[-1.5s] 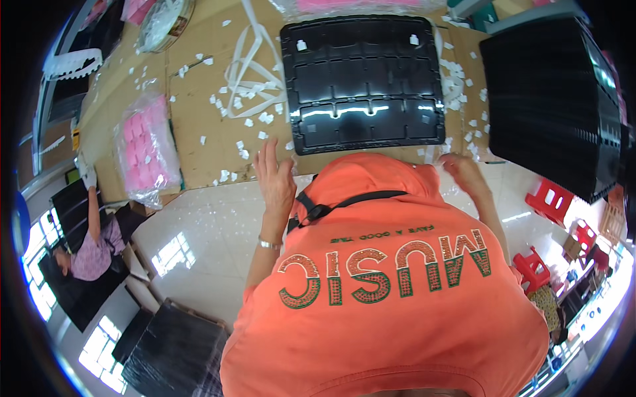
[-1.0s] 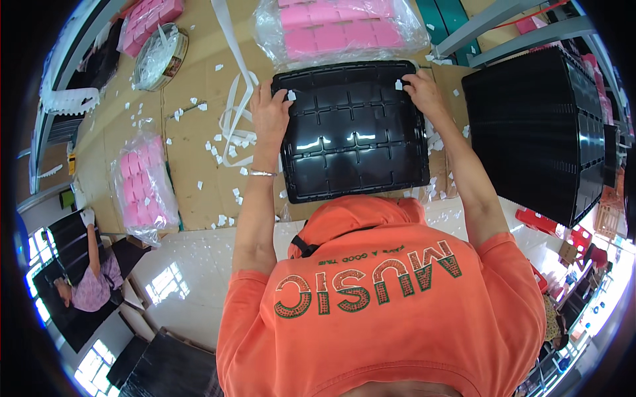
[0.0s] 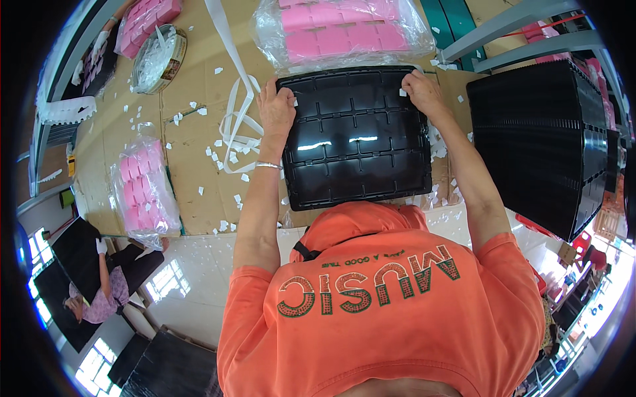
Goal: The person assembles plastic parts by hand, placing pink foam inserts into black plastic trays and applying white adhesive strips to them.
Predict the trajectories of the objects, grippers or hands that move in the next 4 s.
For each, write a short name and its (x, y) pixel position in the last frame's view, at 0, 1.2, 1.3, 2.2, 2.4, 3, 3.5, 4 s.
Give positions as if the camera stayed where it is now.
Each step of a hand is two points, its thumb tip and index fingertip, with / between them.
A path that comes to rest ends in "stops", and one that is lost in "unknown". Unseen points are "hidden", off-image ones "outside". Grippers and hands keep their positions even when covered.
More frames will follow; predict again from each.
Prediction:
pink foam insert: (343, 22) (343, 22) (343, 22) (343, 22) (339, 21) (336, 22) (323, 52) (314, 90)
left hand: (291, 98)/(290, 95) (270, 113)/(268, 110) (279, 75)/(278, 73) (300, 59)/(294, 58) (297, 47)/(291, 47) (277, 25)/(272, 25) (274, 92)/(272, 91) (262, 142)/(270, 133)
right hand: (407, 86)/(408, 86) (423, 52)/(419, 47) (400, 37)/(396, 31) (397, 48)/(403, 46) (401, 41)/(405, 41) (378, 35)/(366, 41) (390, 54)/(396, 57) (373, 94)/(363, 102)

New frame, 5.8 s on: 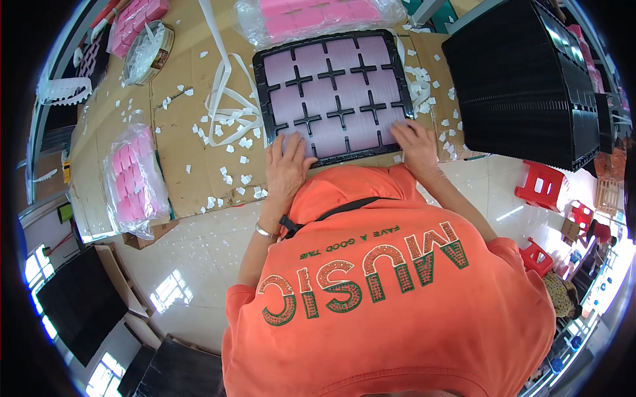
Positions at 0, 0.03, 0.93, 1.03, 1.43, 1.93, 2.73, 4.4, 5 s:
black plastic tray: (333, 97) (333, 97) (333, 97) (333, 97) (333, 97) (333, 97) (335, 99) (599, 127) (565, 85)
left hand: (311, 157)/(299, 143) (313, 159)/(301, 143) (311, 163)/(294, 150) (308, 166)/(293, 152) (305, 113)/(290, 98) (296, 95)/(282, 82) (279, 90)/(267, 85) (571, 110)/(582, 116) (546, 91)/(558, 92)
right hand: (409, 141)/(401, 127) (407, 143)/(398, 130) (410, 141)/(398, 125) (412, 139)/(399, 122) (383, 81)/(385, 64) (376, 79)/(380, 59) (389, 68)/(396, 59) (619, 197)/(615, 176) (592, 134)/(592, 129)

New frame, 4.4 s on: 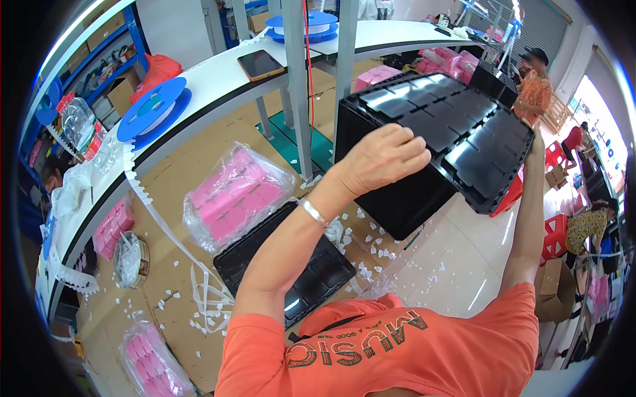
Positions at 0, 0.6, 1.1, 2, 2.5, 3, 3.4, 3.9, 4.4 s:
black plastic tray: (452, 129) (421, 126) (413, 116) stops
white adhesive strip: (159, 220) (159, 220) (151, 206) (139, 205) (134, 222) (180, 271) (164, 250) (169, 237) (160, 271)
blue tape reel: (154, 111) (154, 111) (154, 111) (154, 111) (154, 111) (154, 111) (154, 111) (154, 111) (145, 122)
left hand: (409, 162)/(418, 155) (399, 159)/(407, 151) (179, 224)/(162, 223) (148, 230)/(157, 230) (150, 246)/(153, 245) (155, 252)/(156, 248) (168, 255)/(171, 251) (181, 260)/(187, 261) (178, 320)/(183, 318)
right hand: (536, 119)/(520, 114) (484, 115)/(482, 111) (490, 207)/(487, 204) (385, 247)/(387, 253) (393, 257)/(393, 259) (399, 254)/(398, 256) (400, 257)/(402, 262) (311, 235)/(308, 227) (148, 136)/(143, 127)

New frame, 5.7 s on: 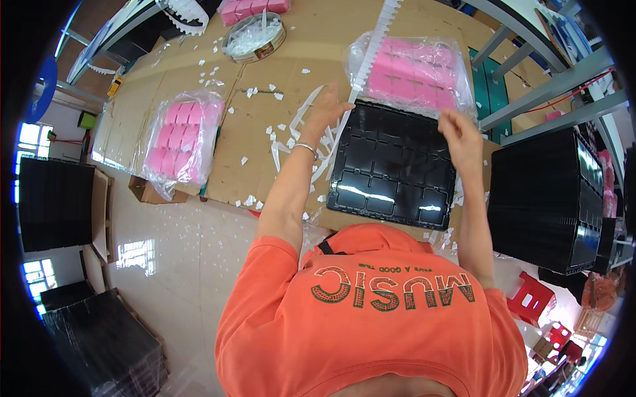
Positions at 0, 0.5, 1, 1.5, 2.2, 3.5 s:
white adhesive strip: (358, 87) (373, 90) (374, 93) (372, 104) (332, 115) (340, 127)
left hand: (354, 106)/(337, 80) (368, 122)/(364, 113) (376, 116)/(370, 112) (365, 122)/(365, 116) (323, 134)/(325, 124) (333, 146)/(335, 136)
right hand: (446, 120)/(447, 113) (409, 121)/(405, 119) (395, 114)/(394, 114) (374, 116)/(375, 120) (367, 123)/(370, 117) (354, 183)/(356, 177)

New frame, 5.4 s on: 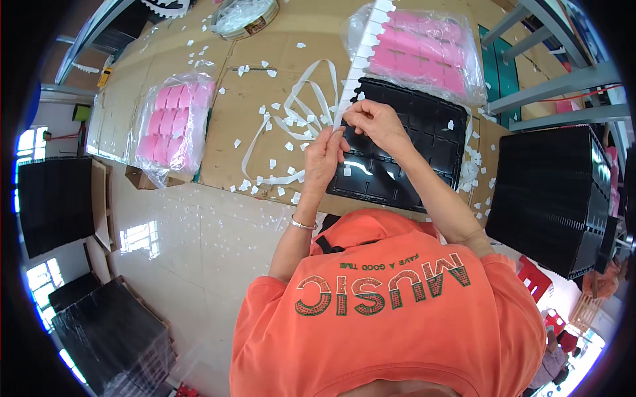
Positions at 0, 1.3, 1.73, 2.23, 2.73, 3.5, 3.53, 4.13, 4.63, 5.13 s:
small white adhesive tab: (344, 116) (436, 192) (438, 192) (436, 194) (438, 195) (437, 194) (437, 194) hidden hidden hidden
left hand: (339, 132)/(344, 128) (334, 170)/(332, 149) (341, 165)/(339, 142) (340, 169)/(340, 162) (341, 168)/(343, 161) (341, 167)/(342, 164) (341, 166)/(342, 164) (338, 167)/(340, 166) (327, 137)/(329, 130) (354, 103)/(358, 96)
right hand: (348, 114)/(348, 114) (443, 191)/(447, 184) (448, 190)/(450, 188) (440, 198)/(442, 193) (443, 192)/(445, 192) (441, 192)/(444, 190) (441, 192)/(444, 190) (436, 254)/(431, 253) (463, 154)/(462, 151) (454, 128)/(450, 123)

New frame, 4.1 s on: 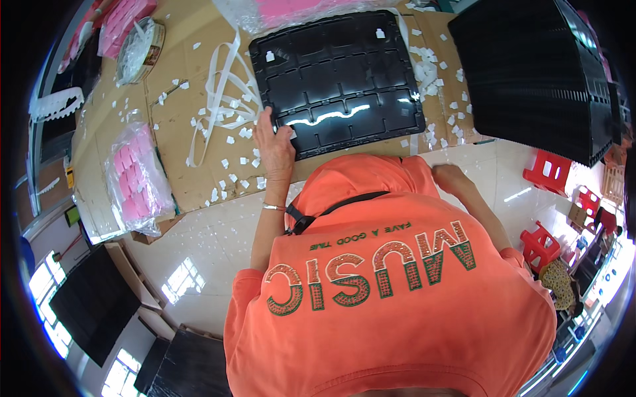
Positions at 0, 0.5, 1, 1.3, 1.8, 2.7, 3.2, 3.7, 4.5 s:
pink foam insert: (308, 6) (308, 6) (308, 6) (308, 6) (308, 6) (308, 6) (308, 6) (308, 6) outside
left hand: (288, 132)/(288, 131) (260, 112)/(258, 104) (276, 64)/(276, 55) (271, 67)/(272, 59) (274, 64)/(274, 58) (266, 71)/(269, 63) (281, 21)/(277, 21) (278, 37)/(274, 24) (277, 17)/(270, 8)
right hand: (436, 173)/(431, 174) (414, 59)/(412, 55) (393, 36)/(386, 33) (395, 38)/(387, 34) (390, 36)/(389, 34) (444, 162)/(434, 161) outside (373, 6)/outside outside

